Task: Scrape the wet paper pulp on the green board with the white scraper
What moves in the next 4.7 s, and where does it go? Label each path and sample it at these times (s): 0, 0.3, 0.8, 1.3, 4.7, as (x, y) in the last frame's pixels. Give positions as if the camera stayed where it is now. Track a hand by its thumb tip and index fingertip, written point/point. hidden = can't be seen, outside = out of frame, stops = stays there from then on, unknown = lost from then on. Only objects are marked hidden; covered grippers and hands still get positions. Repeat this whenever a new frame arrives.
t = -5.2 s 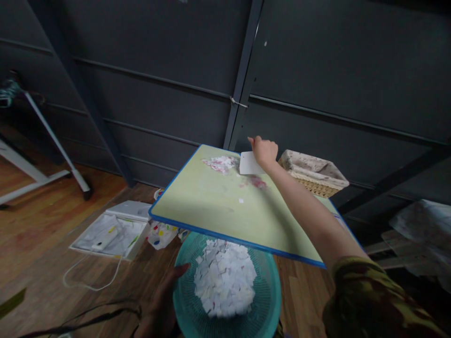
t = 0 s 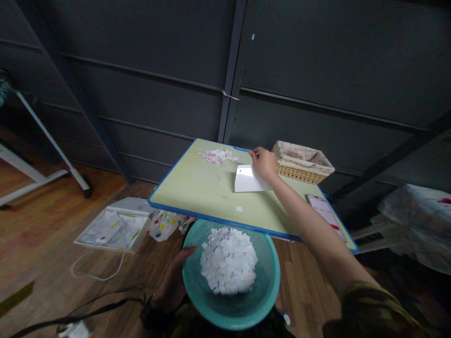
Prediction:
white plastic scraper: (249, 179) (248, 180) (251, 205) (252, 200) (237, 177)
left hand: (194, 248)/(201, 243) (195, 246)/(202, 246) (197, 246)/(204, 246) (197, 245)/(205, 241) (185, 260)/(188, 256)
right hand: (250, 151)/(251, 154) (256, 152)/(257, 154) (261, 175)/(261, 176) (267, 178)/(264, 178) (242, 171)/(240, 170)

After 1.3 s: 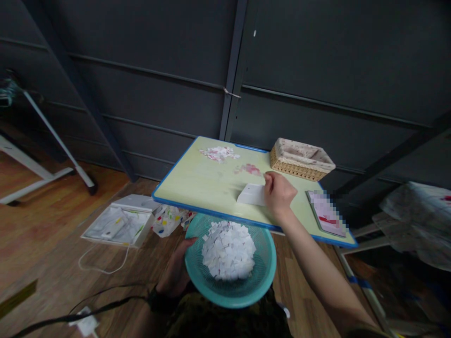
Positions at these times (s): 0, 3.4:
white plastic scraper: (252, 195) (238, 174)
left hand: (200, 238)/(207, 234) (188, 253)/(190, 249)
right hand: (268, 174)/(265, 175) (243, 167)/(242, 167)

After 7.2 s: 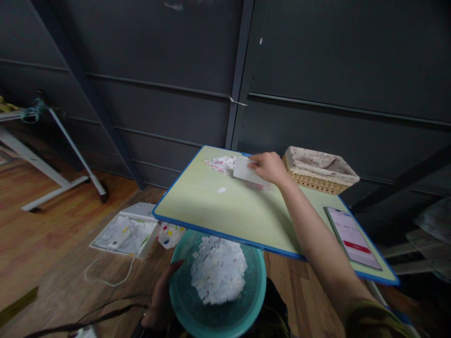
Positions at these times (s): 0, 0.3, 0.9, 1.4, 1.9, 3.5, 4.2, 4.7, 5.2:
white plastic scraper: (246, 170) (249, 171) (231, 183) (230, 184) (216, 208) (254, 158) (261, 159) (257, 164) (252, 164)
teal colander with paper pulp: (218, 281) (215, 280) (213, 278) (210, 270) (209, 268) (239, 290) (237, 291) (236, 288) (236, 286)
left hand: (185, 264)/(188, 261) (185, 262)/(188, 249) (180, 262)/(187, 255) (178, 258)/(183, 255) (176, 254)/(182, 255) (205, 273)/(216, 272) (205, 274)/(213, 272) unknown
right hand: (253, 165)/(251, 167) (255, 167)/(252, 168) (239, 179)/(234, 181) (239, 187)/(232, 184) (228, 211)/(217, 208) (259, 150)/(256, 148) (264, 150)/(260, 149) (259, 154)/(254, 153) (255, 153)/(251, 152)

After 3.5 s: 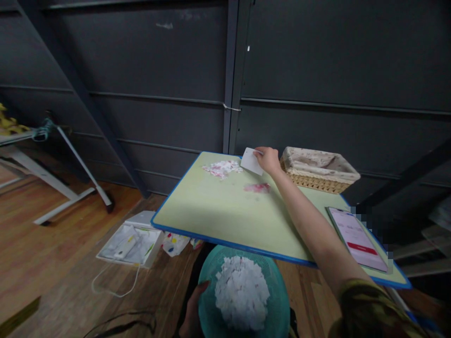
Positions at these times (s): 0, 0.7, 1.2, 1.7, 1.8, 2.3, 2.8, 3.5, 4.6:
white plastic scraper: (252, 161) (259, 162) (255, 167) (250, 167) (248, 166) (255, 168) stops
teal colander with paper pulp: (243, 299) (241, 299) (240, 296) (240, 294) (241, 293) (237, 294) stops

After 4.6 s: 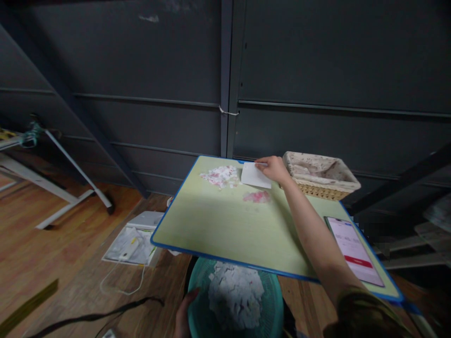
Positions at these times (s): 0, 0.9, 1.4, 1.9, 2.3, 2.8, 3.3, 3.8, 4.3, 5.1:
white plastic scraper: (256, 176) (245, 177) (249, 180) (242, 182) (236, 188) (242, 188) (237, 212) (219, 227) (216, 259) (248, 178)
teal colander with paper pulp: (235, 304) hidden hidden (226, 298) (221, 297) (219, 296) (216, 295) (214, 292) (214, 295) (215, 296)
right hand: (258, 165)/(254, 164) (249, 166)/(246, 164) (251, 168)/(247, 168) (242, 172)/(237, 171) (235, 179)/(230, 177) (243, 181)/(240, 180) (246, 224)/(239, 217) (233, 236)/(223, 231) (233, 265)/(220, 260) (253, 175)/(251, 174)

